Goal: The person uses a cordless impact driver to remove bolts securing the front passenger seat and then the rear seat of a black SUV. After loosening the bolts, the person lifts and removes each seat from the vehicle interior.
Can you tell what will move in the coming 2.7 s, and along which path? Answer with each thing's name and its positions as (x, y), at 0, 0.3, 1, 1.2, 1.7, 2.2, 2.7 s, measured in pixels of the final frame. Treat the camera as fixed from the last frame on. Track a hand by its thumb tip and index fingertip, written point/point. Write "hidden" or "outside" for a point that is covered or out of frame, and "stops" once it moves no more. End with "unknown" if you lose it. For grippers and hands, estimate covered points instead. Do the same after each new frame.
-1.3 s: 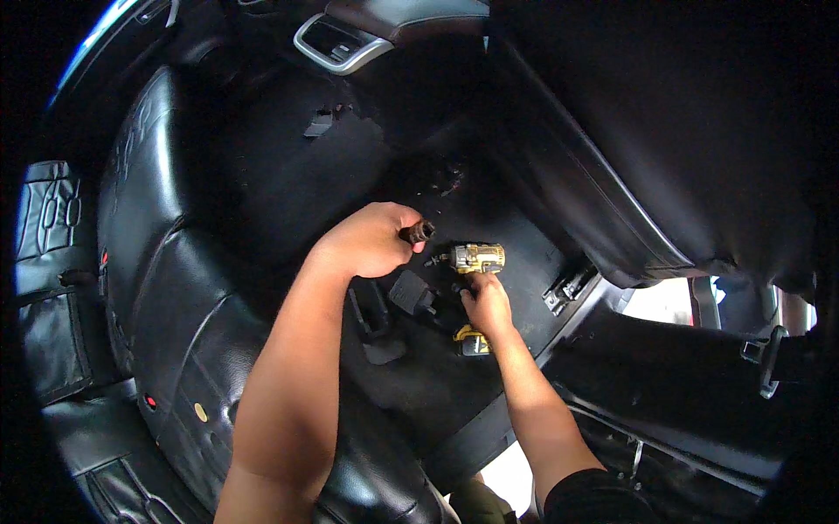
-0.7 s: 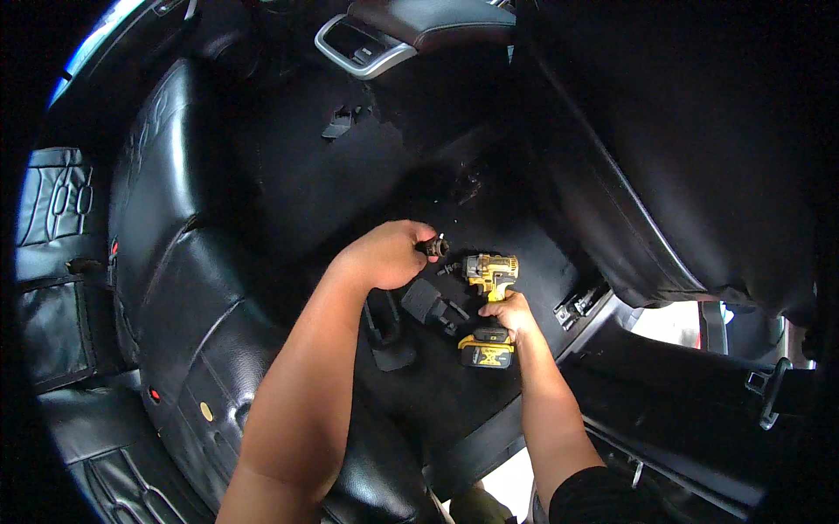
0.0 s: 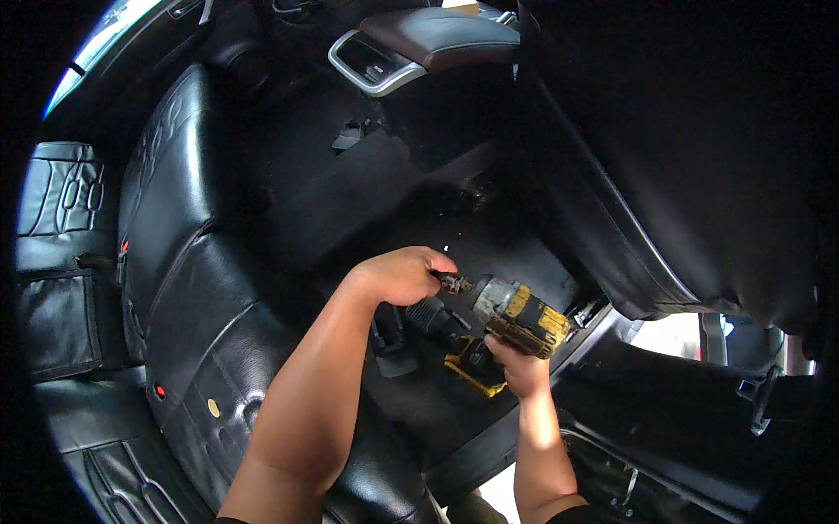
yellow and black cordless impact driver: (507, 330) (511, 334) (499, 365) (526, 390) outside outside outside
dark metal socket: (447, 280) (453, 279) (471, 293) (513, 305) outside outside outside
left hand: (433, 288)/(453, 283) (439, 290)/(461, 284) (474, 278)/(501, 253) (505, 291)/(542, 254) outside outside (211, 357)/(209, 350)
right hand: (485, 341)/(494, 320) (486, 347)/(494, 329) (501, 413)/(513, 306) (606, 443)/(547, 325) outside outside outside

